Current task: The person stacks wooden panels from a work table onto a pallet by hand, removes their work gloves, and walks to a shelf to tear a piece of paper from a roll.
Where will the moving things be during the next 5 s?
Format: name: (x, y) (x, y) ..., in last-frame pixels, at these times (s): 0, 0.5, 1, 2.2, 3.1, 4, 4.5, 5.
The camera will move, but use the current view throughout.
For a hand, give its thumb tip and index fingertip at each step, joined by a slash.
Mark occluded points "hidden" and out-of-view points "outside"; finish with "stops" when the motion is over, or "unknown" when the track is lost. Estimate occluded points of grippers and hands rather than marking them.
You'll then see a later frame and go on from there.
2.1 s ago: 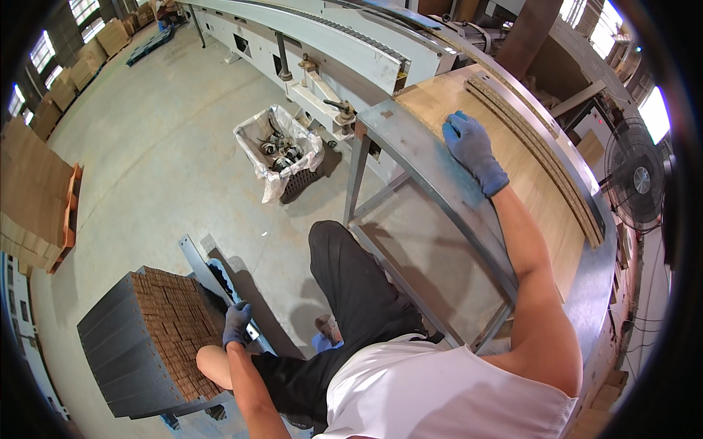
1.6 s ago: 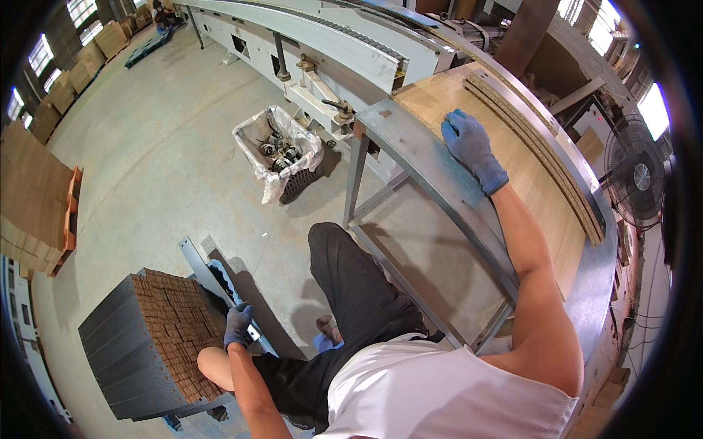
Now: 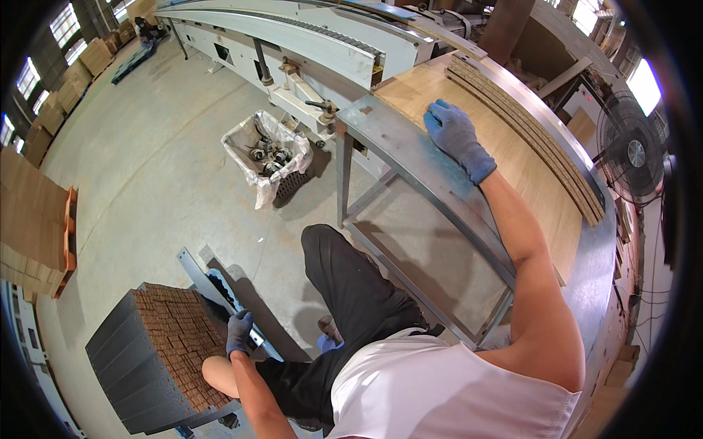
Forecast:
left hand: (249, 313)/(248, 311) (248, 315)/(247, 313) (250, 314)/(250, 313) (255, 316)/(253, 314) (254, 315)/(253, 314) (253, 315)/(252, 313) (256, 320)/(256, 319) (263, 324)/(263, 326)
right hand: (429, 116)/(430, 112) (426, 117)/(429, 114) (428, 117)/(428, 112) (426, 117)/(428, 114) (426, 116)/(428, 113) (425, 117)/(427, 116) (516, 57)/(519, 54) (493, 65)/(501, 51)

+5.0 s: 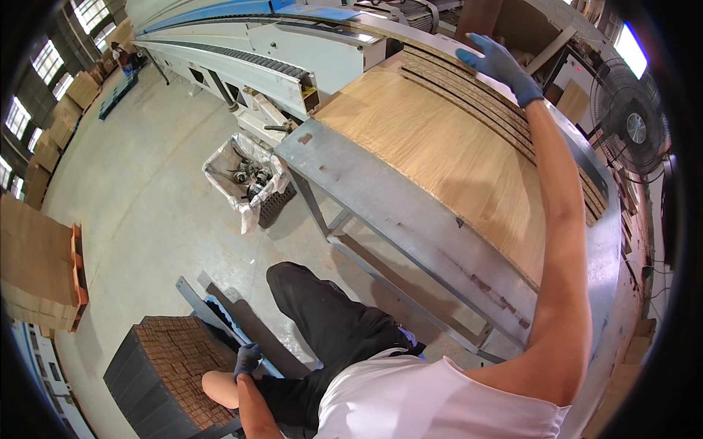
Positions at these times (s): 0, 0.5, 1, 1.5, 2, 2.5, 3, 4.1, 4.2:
bundle of dark wooden panels: (511, 114) (511, 114) (504, 104) (506, 112) (495, 133) (444, 203) (453, 218) (497, 200) (496, 198)
left hand: (259, 344)/(261, 344) (261, 340)/(261, 338) (264, 338)/(266, 338) (273, 339)/(272, 340) (277, 323)/(276, 322) (232, 204)/(266, 195) (318, 210)/(347, 214) (411, 258)/(368, 167) (413, 260)/(366, 169)
right hand: (460, 53)/(469, 35) (520, 98)/(522, 94) (514, 88)/(516, 88) (522, 84)/(525, 94) (506, 104)/(510, 116) (491, 178)/(491, 180) (489, 201)/(478, 189) (520, 229)/(511, 165) (521, 230)/(511, 165)

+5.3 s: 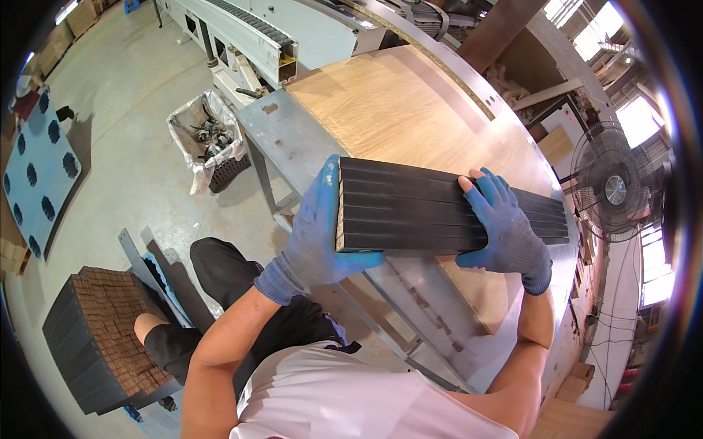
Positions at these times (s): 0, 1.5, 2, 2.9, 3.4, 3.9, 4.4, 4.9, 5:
bundle of dark wooden panels: (450, 211) (332, 235) (128, 316) (96, 364) (103, 355) (78, 351) (67, 352) (58, 339) (65, 340)
left hand: (375, 252)/(334, 164) (273, 279)/(210, 191) (43, 317)/(31, 264) (100, 368)/(95, 349) (105, 362)/(109, 350) (69, 352)/(78, 345) (68, 349)/(75, 348) (60, 334)/(69, 343) (63, 333)/(71, 344)
right hand: (469, 254)/(466, 179) (457, 262)/(445, 197) (281, 326)/(219, 229) (115, 356)/(105, 328) (158, 342)/(157, 322) (100, 343)/(108, 341) (78, 332)/(84, 335) (66, 311)/(61, 312) (67, 298)/(69, 299)

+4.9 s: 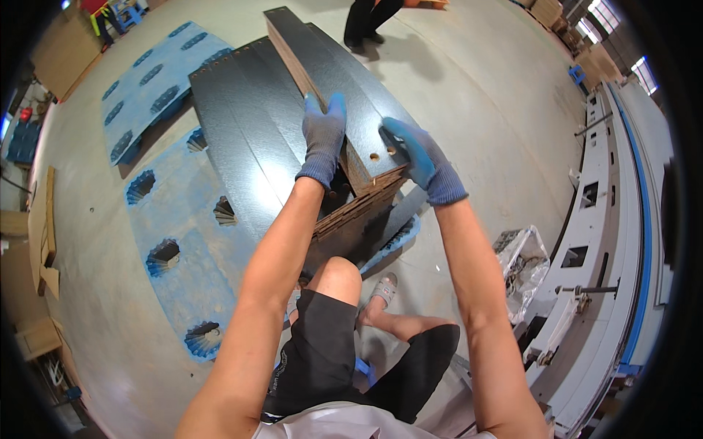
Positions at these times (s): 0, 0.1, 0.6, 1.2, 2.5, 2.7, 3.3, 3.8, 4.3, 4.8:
bundle of dark wooden panels: (332, 97) (323, 101) (335, 104) (344, 95) stops
left hand: (333, 95)/(308, 98) (335, 101)/(307, 101) (334, 104)/(322, 117) (352, 107)/(327, 107) (372, 192)/(359, 164) (382, 223)/(374, 199) (392, 281)/(393, 269) (395, 301)/(395, 292) (367, 289)/(365, 283) (368, 302)/(367, 294)
right hand: (393, 146)/(385, 126) (415, 155)/(405, 148) (369, 214)/(374, 195) (391, 231)/(385, 224) (385, 331)/(385, 324) (383, 335)/(383, 327) (508, 398)/(519, 392) unknown

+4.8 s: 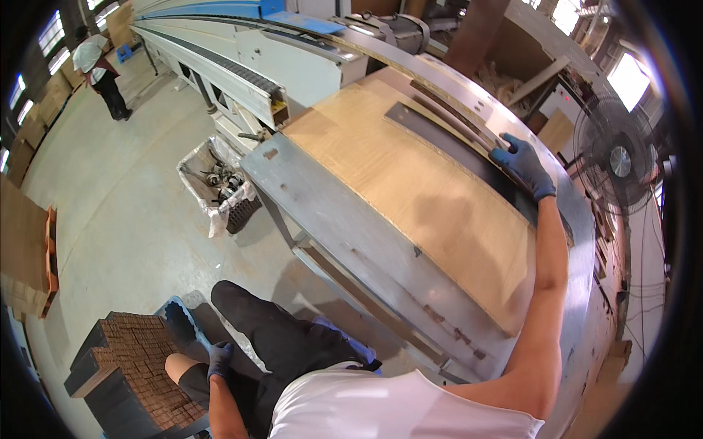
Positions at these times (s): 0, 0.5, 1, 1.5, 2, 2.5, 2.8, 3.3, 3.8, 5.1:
small stack of dark wooden panels: (485, 159) (486, 171) (463, 181) (424, 196) (424, 196) (424, 196) (424, 196) (415, 203) (307, 290) (142, 374)
dark wooden panel with holes: (412, 64) (412, 64) (412, 64) (412, 64) (381, 54) (438, 170) (443, 178) (428, 183) (323, 259) (135, 378)
left hand: (233, 342)/(230, 340) (236, 340)/(234, 338) (236, 338)/(234, 336) (239, 338)/(236, 336) (240, 336)/(240, 335) (247, 331)/(247, 332) (248, 329)/(248, 330) (245, 332)/(244, 329) (238, 313)/(237, 302) (131, 380)/(136, 374)
right hand: (496, 154)/(502, 136) (491, 187)/(498, 155) (467, 197)/(474, 163) (436, 143)/(446, 112) (414, 85)/(427, 74) (507, 232)/(516, 188) (500, 238)/(505, 191) (470, 218)/(471, 162) (418, 268)/(411, 204) (186, 327)/(187, 322)

